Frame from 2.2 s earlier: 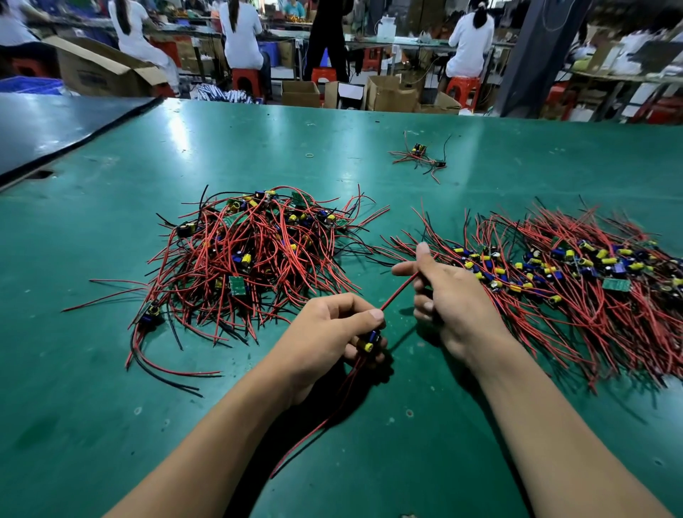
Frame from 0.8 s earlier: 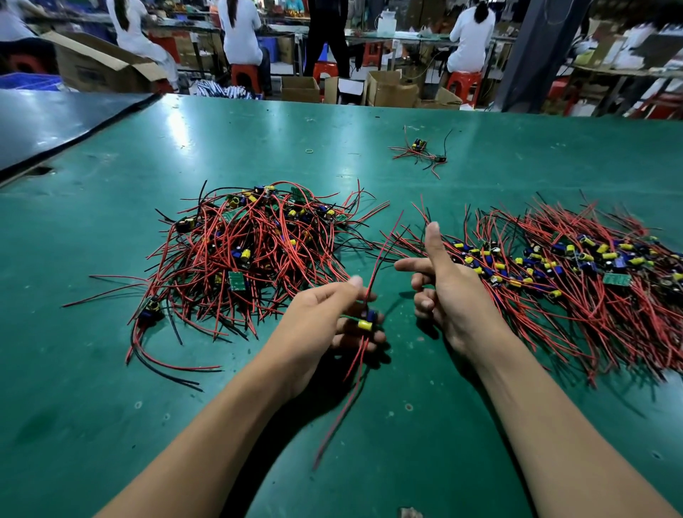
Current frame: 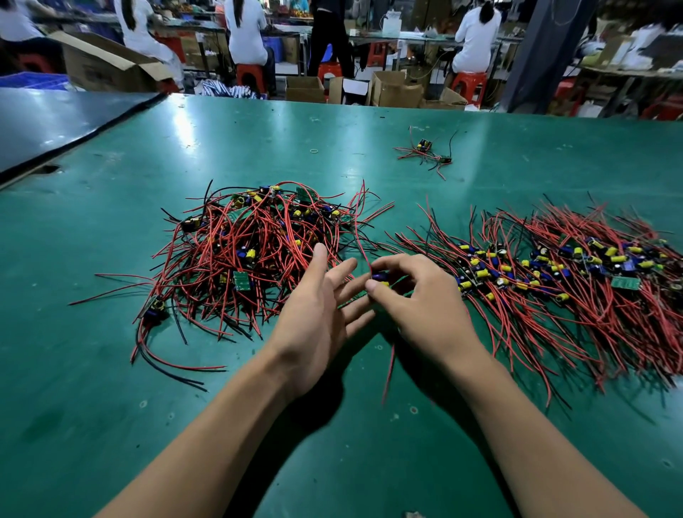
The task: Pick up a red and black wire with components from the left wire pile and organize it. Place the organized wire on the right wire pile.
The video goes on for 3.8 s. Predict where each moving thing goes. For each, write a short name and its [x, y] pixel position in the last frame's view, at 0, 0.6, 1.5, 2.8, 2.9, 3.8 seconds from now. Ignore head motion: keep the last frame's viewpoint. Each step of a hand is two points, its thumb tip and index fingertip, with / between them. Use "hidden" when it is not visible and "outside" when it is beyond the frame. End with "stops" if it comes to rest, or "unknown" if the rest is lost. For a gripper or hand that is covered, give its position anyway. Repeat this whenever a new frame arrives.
red and black wire with circuit board: [381, 279] [407, 289] [455, 284] stops
red and black wire with circuit board: [241, 281] [241, 281] [241, 281] [269, 294] [273, 292] [365, 308]
left hand: [325, 245]/[362, 257] [373, 301]/[378, 307] [301, 283]/[302, 264] [280, 283]/[266, 265] [275, 282]/[272, 259] [366, 297]/[372, 277]
right hand: [369, 282]/[371, 263] [379, 288]/[381, 277] [374, 290]/[372, 288] [373, 288]/[370, 289] [374, 288]/[371, 290] [363, 277]/[349, 278]

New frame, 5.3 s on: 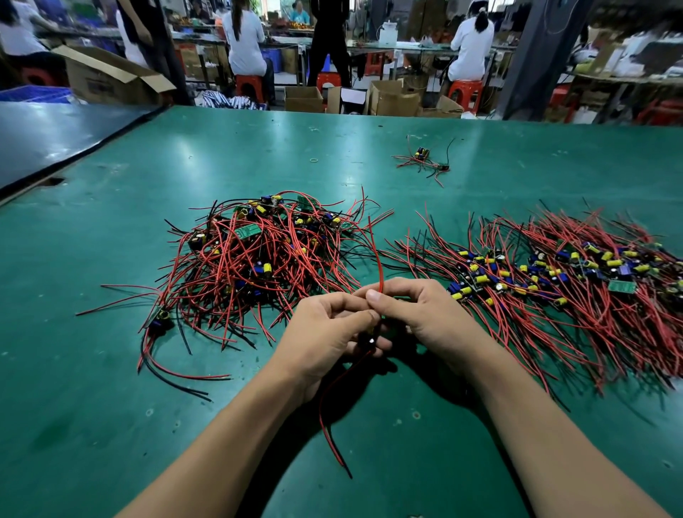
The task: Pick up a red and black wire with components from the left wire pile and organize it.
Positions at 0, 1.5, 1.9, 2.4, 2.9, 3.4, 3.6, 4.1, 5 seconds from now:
red and black wire with circuit board: [368, 339] [374, 342] [371, 343] [366, 349] [366, 350] [362, 347] [366, 347] [366, 348] [343, 281]
left hand: [376, 318]/[378, 318] [386, 313]/[392, 329] [376, 316]/[374, 330] [383, 317]/[381, 329] [382, 320]/[379, 332] [377, 313]/[378, 324] [381, 315]/[378, 328] [384, 317]/[380, 331] [337, 268]/[336, 257]
right hand: [366, 295]/[357, 298] [410, 252]/[394, 275] [361, 295]/[361, 309] [406, 256]/[408, 284] [422, 248]/[417, 283] [389, 262]/[379, 280] [412, 249]/[400, 265] [414, 251]/[407, 263] [345, 297]/[360, 306]

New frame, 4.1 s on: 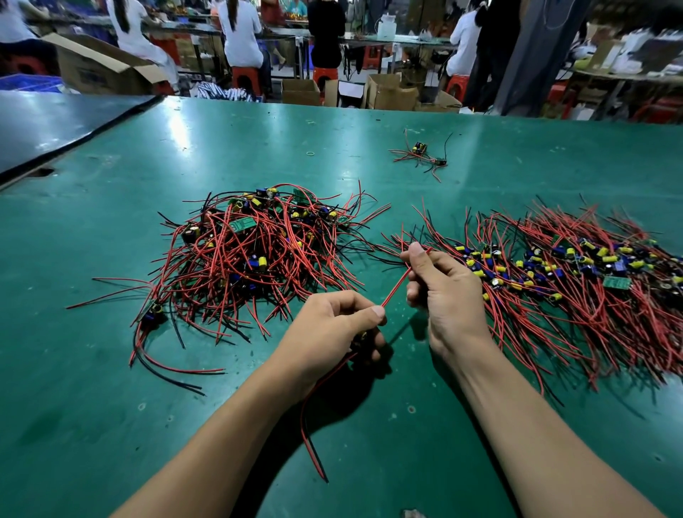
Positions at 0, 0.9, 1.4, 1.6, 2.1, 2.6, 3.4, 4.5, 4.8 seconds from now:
red and black wire with circuit board: [362, 342] [340, 275] [357, 248] [348, 260] [373, 311] [385, 318] [372, 331] [364, 336] [370, 343]
left hand: [381, 311]/[376, 325] [334, 261]/[332, 250] [348, 262]/[366, 282] [343, 262]/[369, 286] [383, 297]/[371, 291] [388, 305]/[388, 311] [375, 315]/[377, 324] [377, 306]/[374, 318] [378, 310]/[380, 318]
right hand: [411, 245]/[404, 257] [342, 291]/[356, 300] [381, 253]/[364, 270] [375, 269]/[365, 280] [364, 271]/[353, 280] [365, 286]/[365, 285] [363, 280]/[355, 298] [374, 268]/[353, 289] [386, 256]/[371, 276]

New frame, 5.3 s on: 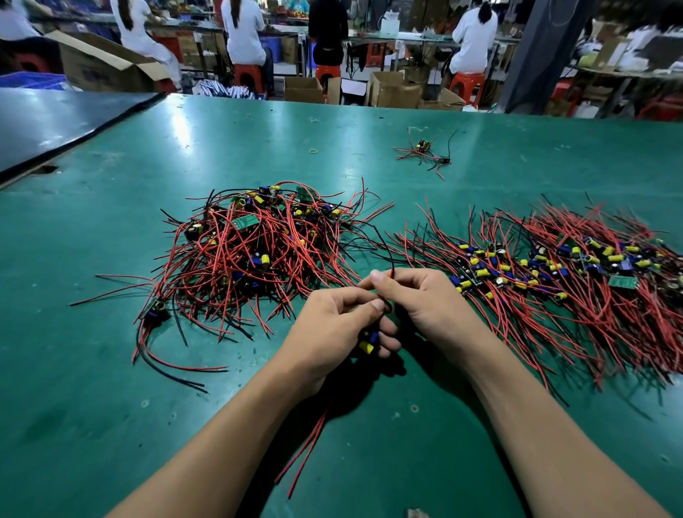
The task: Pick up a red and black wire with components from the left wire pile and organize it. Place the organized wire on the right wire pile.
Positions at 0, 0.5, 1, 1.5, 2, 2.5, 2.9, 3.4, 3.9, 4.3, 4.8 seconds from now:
red and black wire with circuit board: [369, 341] [374, 347] [366, 339] [362, 336] [363, 332] [358, 298] [370, 282] [420, 272] hidden hidden hidden
red and black wire with circuit board: [260, 260] [260, 260] [260, 260] [260, 260] [260, 260] [260, 260] [260, 260] [267, 266] [274, 272] [331, 264] [404, 248]
left hand: [380, 303]/[389, 313] [392, 309]/[400, 315] [384, 302]/[394, 309] [387, 303]/[396, 312] [379, 292]/[389, 301] [317, 240]/[361, 260] [330, 242]/[366, 246] [296, 265]/[285, 254] [278, 266]/[273, 260] [340, 262]/[334, 264] [334, 267]/[339, 272]
right hand: [369, 273]/[360, 293] [416, 240]/[405, 265] [381, 262]/[366, 278] [407, 247]/[402, 271] [449, 226]/[401, 258] [419, 224]/[382, 268] [356, 286]/[369, 276] [388, 278]/[393, 270] [381, 289]/[386, 293] [360, 265]/[351, 283] [416, 240]/[397, 241]

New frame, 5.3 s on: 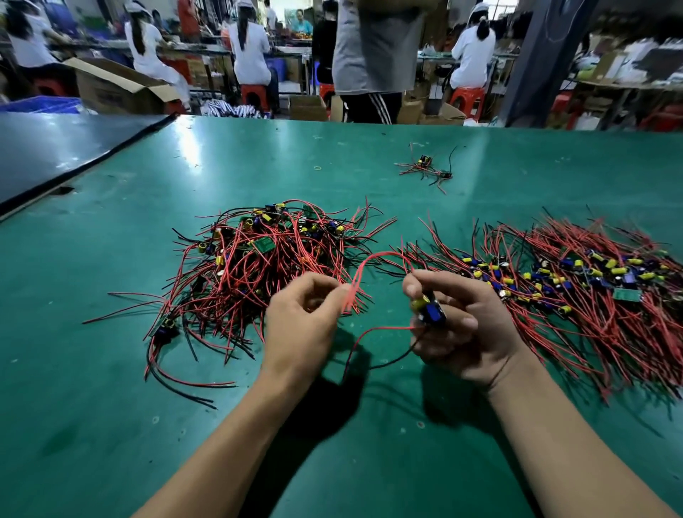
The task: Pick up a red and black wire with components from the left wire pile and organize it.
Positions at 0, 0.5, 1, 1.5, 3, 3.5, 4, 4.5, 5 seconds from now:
red and black wire with circuit board: [429, 310] [403, 304] [382, 344] [379, 348] [371, 349] [366, 350] [369, 358] [372, 368] [340, 293]
left hand: [350, 290]/[348, 294] [402, 319]/[402, 320] [406, 323]/[396, 318] [398, 320]/[401, 326] [385, 320]/[388, 331] [381, 317]/[385, 330] [388, 324]/[391, 335] [396, 337]/[398, 346] [331, 259]/[331, 260]
right hand: [413, 276]/[411, 291] [388, 282]/[387, 279] [385, 278]/[385, 279] [387, 276]/[385, 296] [411, 254]/[395, 285] [395, 262]/[379, 299] [397, 269]/[387, 294] [428, 259]/[426, 289] [340, 339]/[347, 338]

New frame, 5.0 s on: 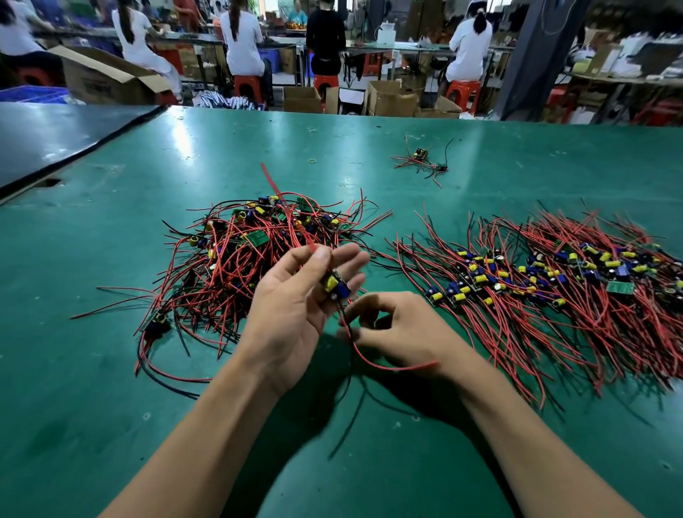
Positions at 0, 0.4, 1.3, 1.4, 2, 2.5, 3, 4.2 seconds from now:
red and black wire with circuit board: [336, 286] [370, 252] [392, 339] [384, 346] [367, 349] [376, 356] [364, 358] [357, 334]
left hand: [328, 252]/[327, 252] [350, 275]/[347, 249] [393, 323]/[399, 322] [393, 317]/[400, 327] [390, 324]/[387, 334] [390, 320]/[396, 333] [388, 322]/[394, 339] [371, 296]/[381, 311]
right hand: [337, 333]/[344, 331] [394, 248]/[387, 268] [393, 260]/[386, 280] [391, 261]/[384, 284] [390, 268]/[375, 293] [405, 250]/[373, 281] [396, 260]/[391, 284] [416, 241]/[390, 271]

